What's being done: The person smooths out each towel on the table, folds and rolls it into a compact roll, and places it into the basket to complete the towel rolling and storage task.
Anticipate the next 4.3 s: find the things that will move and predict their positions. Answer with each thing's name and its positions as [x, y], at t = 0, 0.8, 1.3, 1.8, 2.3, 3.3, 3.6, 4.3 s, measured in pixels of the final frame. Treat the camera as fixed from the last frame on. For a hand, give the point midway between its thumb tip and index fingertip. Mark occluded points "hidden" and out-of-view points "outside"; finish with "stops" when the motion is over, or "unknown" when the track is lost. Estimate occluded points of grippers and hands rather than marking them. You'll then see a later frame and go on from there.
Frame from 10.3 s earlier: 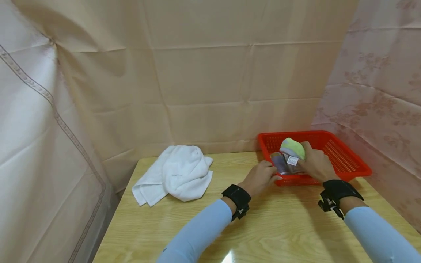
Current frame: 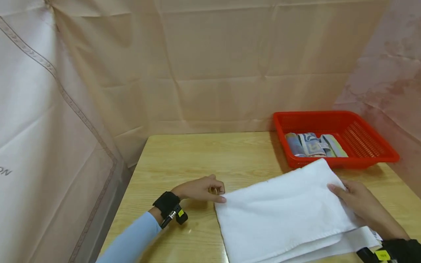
white towel: [289, 217] [285, 219] [251, 213] [245, 195] [245, 195] [246, 184] stops
left hand: [222, 200] [224, 209] [213, 241] [228, 239] [223, 240] [224, 222] [225, 211] [224, 205]
right hand: [331, 181] [334, 198] [255, 186] [242, 190] [267, 240] [271, 224] [271, 213] [271, 210]

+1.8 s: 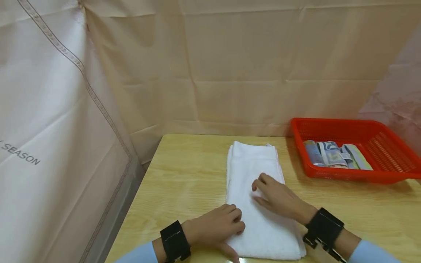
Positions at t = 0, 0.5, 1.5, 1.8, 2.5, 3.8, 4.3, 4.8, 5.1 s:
white towel: [259, 201] [259, 201] [259, 190] [259, 188] [259, 189] [258, 188] [259, 188] [258, 191] [258, 192]
left hand: [239, 245] [233, 245] [234, 227] [236, 216] [236, 209] [236, 202] [234, 202] [236, 194] [237, 201]
right hand: [255, 195] [280, 250] [285, 234] [286, 222] [285, 219] [285, 208] [285, 209] [284, 203] [286, 209]

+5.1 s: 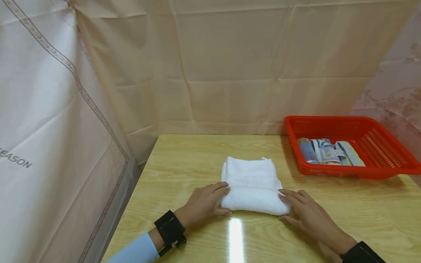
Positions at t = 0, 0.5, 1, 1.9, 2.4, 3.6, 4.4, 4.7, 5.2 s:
white towel: [253, 190] [252, 190] [252, 189] [252, 191] [251, 189] [250, 189] [249, 181] stops
left hand: [231, 200] [230, 197] [230, 189] [230, 182] [231, 188] [237, 188] [237, 183] stops
right hand: [280, 207] [278, 195] [276, 190] [272, 186] [272, 192] [261, 191] [259, 182] stops

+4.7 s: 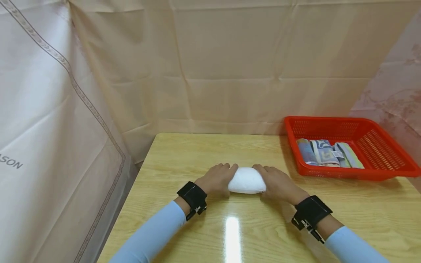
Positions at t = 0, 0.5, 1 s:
white towel: [247, 180] [247, 180] [263, 143]
left hand: [233, 182] [233, 184] [237, 160]
right hand: [258, 183] [256, 182] [279, 154]

